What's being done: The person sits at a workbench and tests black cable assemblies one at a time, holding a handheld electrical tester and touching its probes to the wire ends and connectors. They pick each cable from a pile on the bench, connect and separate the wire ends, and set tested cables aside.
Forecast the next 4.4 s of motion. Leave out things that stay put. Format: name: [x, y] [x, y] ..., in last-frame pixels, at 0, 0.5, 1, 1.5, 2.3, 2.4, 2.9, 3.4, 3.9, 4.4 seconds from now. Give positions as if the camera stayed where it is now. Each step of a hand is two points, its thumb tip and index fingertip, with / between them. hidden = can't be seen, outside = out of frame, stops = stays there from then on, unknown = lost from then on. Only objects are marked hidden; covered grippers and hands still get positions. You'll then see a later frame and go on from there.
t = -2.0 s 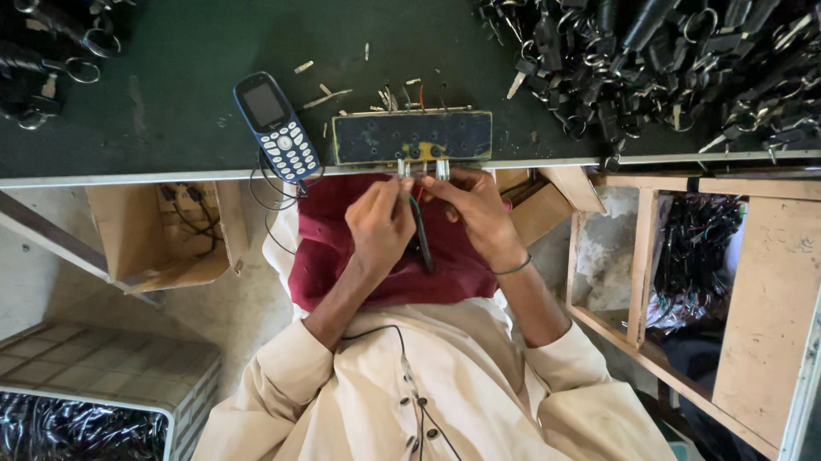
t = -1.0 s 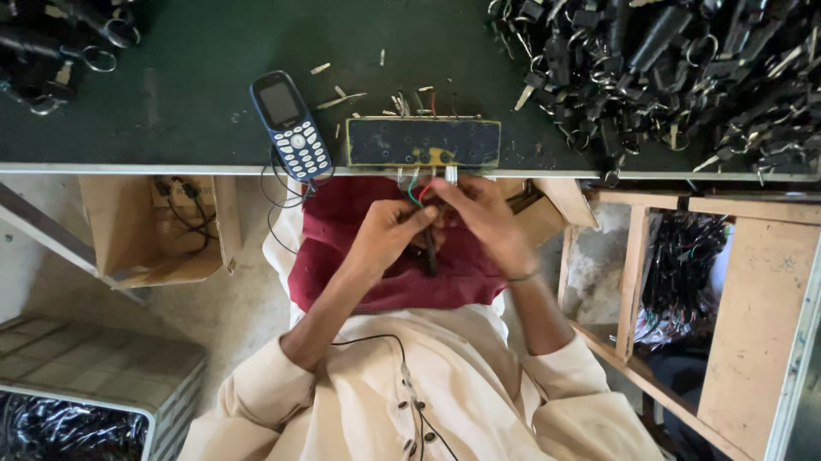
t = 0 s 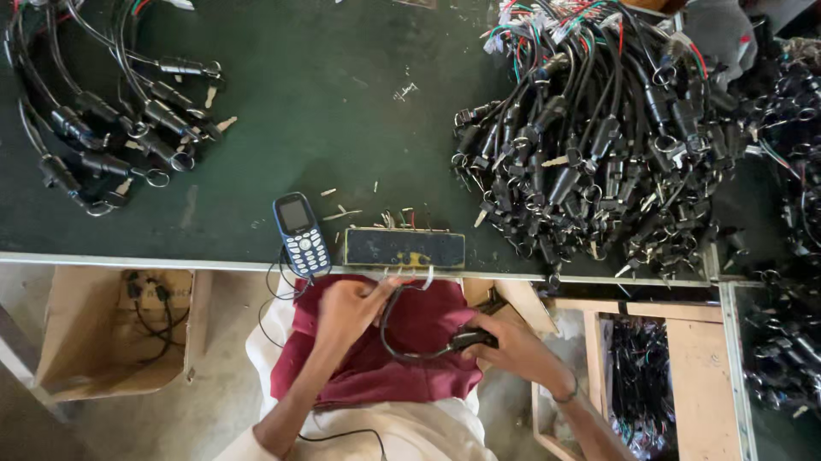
black ignition switch cable: [408, 355] [383, 340] [397, 340] [398, 342] [384, 344] [397, 368] [182, 100] [179, 108] stops
black ignition switch cable: hidden hidden hidden hidden hidden hidden hidden hidden [424, 299] [403, 332]
keys on a ring: [493, 339] [494, 350] [517, 345] [568, 298] [489, 305] [518, 348] [241, 154] [222, 127] stops
left hand: [395, 278]/[383, 304] [442, 363]/[450, 331] [473, 369]/[475, 330] [450, 353]/[461, 316] [450, 360]/[457, 310] [469, 400]/[487, 360] [208, 146]/[240, 114] [306, 261]/[332, 240] [430, 286]/[446, 286] [421, 318]/[434, 327]
right hand: [466, 353]/[461, 326] [484, 362]/[467, 335] [524, 360]/[512, 341] [551, 315]/[549, 258] [485, 317]/[484, 275] [504, 362]/[488, 296] [662, 199]/[659, 179] unknown

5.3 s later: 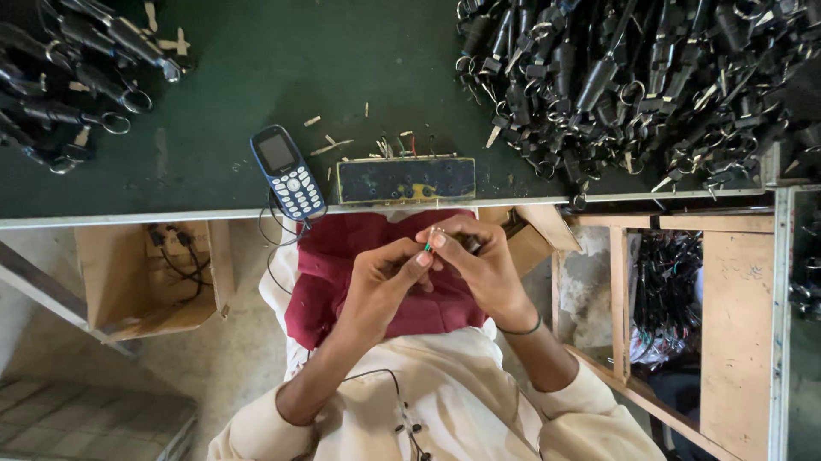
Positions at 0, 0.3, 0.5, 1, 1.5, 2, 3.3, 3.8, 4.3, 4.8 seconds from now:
black ignition switch cable: [408, 266] [405, 271] [402, 278] [401, 280] [401, 281] [416, 293] [406, 278] stops
left hand: [428, 256]/[438, 263] [428, 264]/[428, 259] [426, 269]/[428, 263] [426, 269]/[426, 263] [424, 270]/[427, 263] [416, 241]/[419, 254] [413, 212]/[407, 213] [394, 226]/[389, 229] [404, 225]/[396, 233] [402, 222]/[396, 230]
right hand: [438, 237]/[426, 234] [434, 243]/[436, 245] [431, 253]/[438, 260] [431, 254]/[440, 257] [434, 255]/[440, 262] [466, 238]/[451, 233] [435, 221]/[432, 244] [420, 219]/[419, 226] stops

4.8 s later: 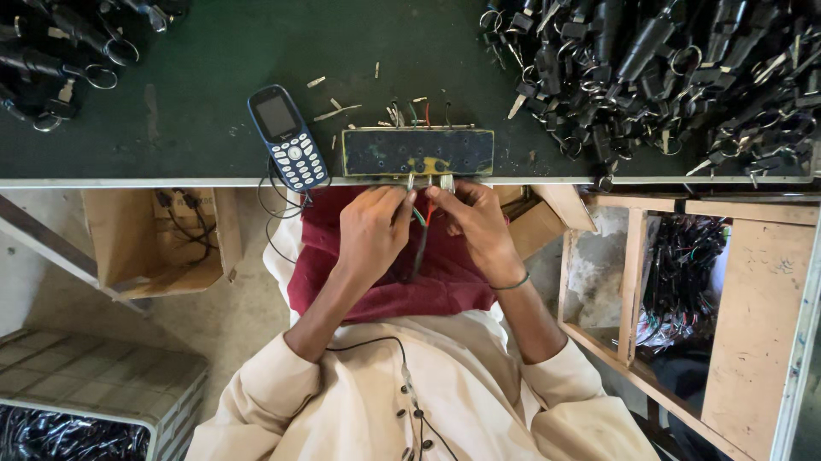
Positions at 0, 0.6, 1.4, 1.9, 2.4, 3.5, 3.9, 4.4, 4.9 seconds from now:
black ignition switch cable: [419, 256] [413, 256] [416, 252] [410, 256] [435, 267] [395, 240] [387, 248] [381, 249] [378, 247]
keys on a ring: hidden hidden hidden hidden [525, 246] [702, 163] [547, 189] [503, 223] [596, 224]
left hand: [411, 196]/[404, 204] [400, 197]/[394, 206] [405, 212]/[410, 228] [432, 207]/[447, 201] [425, 191]/[431, 200] [487, 261]/[482, 229] [484, 260]/[477, 223] [476, 265]/[471, 229] [486, 262]/[480, 223]
right hand: [435, 190]/[430, 197] [435, 191]/[430, 195] [430, 188]/[429, 200] [425, 239]/[423, 225] [497, 258]/[497, 234] [662, 180]/[695, 144] [540, 210]/[537, 170] [505, 227]/[494, 200] [589, 228]/[608, 195]

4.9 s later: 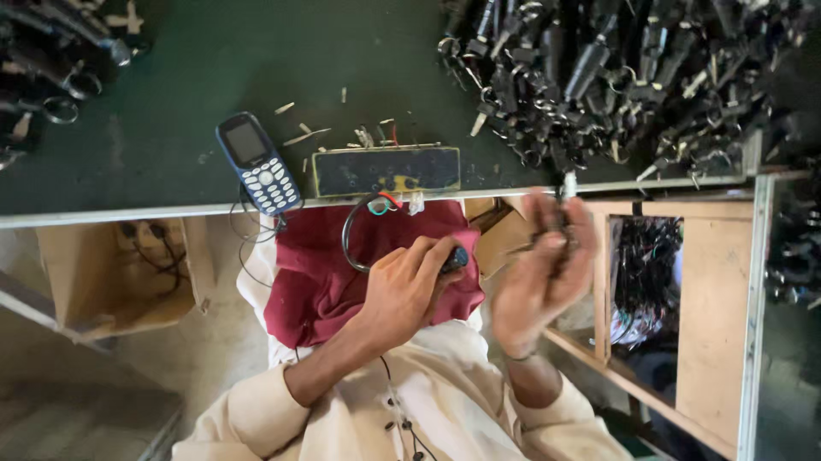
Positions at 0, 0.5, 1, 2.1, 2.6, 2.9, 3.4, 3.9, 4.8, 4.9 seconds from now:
black ignition switch cable: [355, 265] [358, 264] [360, 265] [32, 35] stops
black ignition switch cable: hidden hidden hidden hidden outside [572, 144] [423, 239] [407, 248] [407, 253] [406, 256]
keys on a ring: [559, 230] [531, 228] [477, 212] [129, 82] stops
left hand: [461, 273]/[453, 236] [451, 274]/[458, 235] [450, 271]/[447, 236] [33, 118]/outside [399, 258]/[417, 249] [426, 224]/[433, 196] [445, 232]/[452, 248] [413, 225]/[435, 232] [419, 220]/[432, 228] [422, 224]/[434, 237]
right hand: [554, 235]/[569, 202] [529, 235]/[547, 205] [482, 256]/[476, 232] [770, 62]/[738, 78] outside [529, 183]/[492, 184] [457, 208]/[449, 195] [471, 191]/[465, 188] [425, 183]/[411, 189] [426, 198]/[414, 207]

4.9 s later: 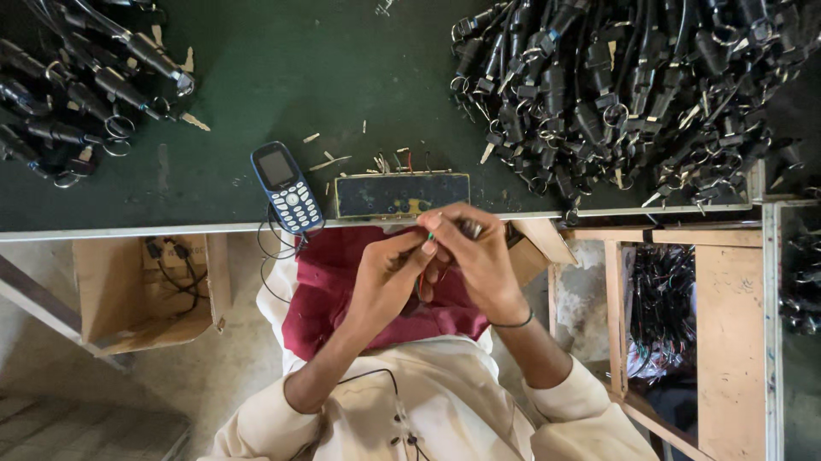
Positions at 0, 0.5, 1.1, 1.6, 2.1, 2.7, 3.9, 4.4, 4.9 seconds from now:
black ignition switch cable: [418, 275] [419, 288] [417, 289] [415, 270] [409, 277] [409, 289] [420, 296] [404, 295] [417, 294]
left hand: [433, 245]/[445, 258] [428, 258]/[436, 271] [430, 258]/[437, 264] [436, 252]/[443, 254] [433, 260]/[436, 257] [435, 272]/[439, 279] [418, 233]/[410, 240] [394, 223]/[391, 231] [401, 241]/[402, 248]
right hand: [438, 220]/[426, 229] [432, 254]/[417, 256] [449, 233]/[437, 238] [449, 241]/[446, 239] [449, 237]/[440, 241] [448, 257]/[441, 253] [442, 265]/[442, 269] [428, 240]/[425, 256] [416, 232]/[410, 236]

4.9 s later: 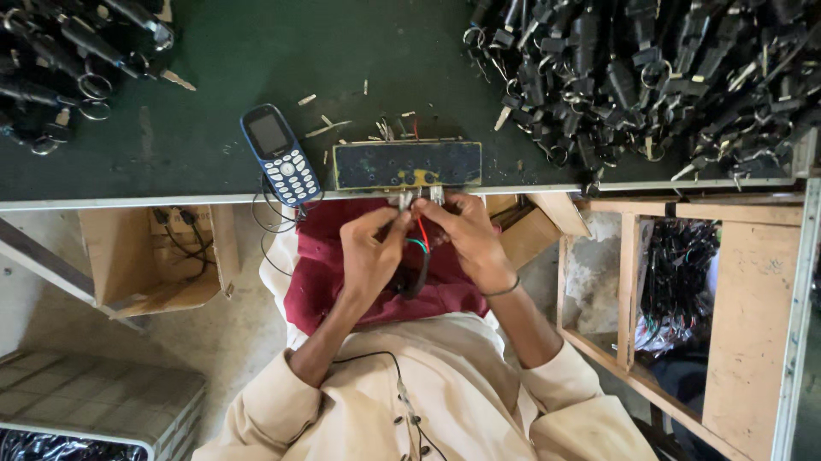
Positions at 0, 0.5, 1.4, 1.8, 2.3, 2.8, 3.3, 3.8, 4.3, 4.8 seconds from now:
black ignition switch cable: [422, 269] [418, 272] [423, 272] [421, 272] [420, 271] [412, 271] [417, 264] [420, 263] [413, 246] [435, 221]
left hand: [407, 213]/[408, 220] [402, 212]/[400, 219] [407, 212]/[403, 222] [408, 212]/[402, 226] [411, 209]/[406, 219] [393, 208]/[387, 223] [390, 188]/[395, 201] [433, 215]/[458, 221] [412, 183]/[435, 178] [408, 173]/[419, 205]
right hand: [422, 203]/[416, 208] [425, 203]/[420, 208] [426, 203]/[420, 208] [424, 203]/[416, 208] [425, 201]/[417, 203] [424, 203]/[421, 207] [426, 199]/[421, 203] [469, 217]/[459, 219] [416, 267]/[395, 249] [446, 260]/[442, 248]

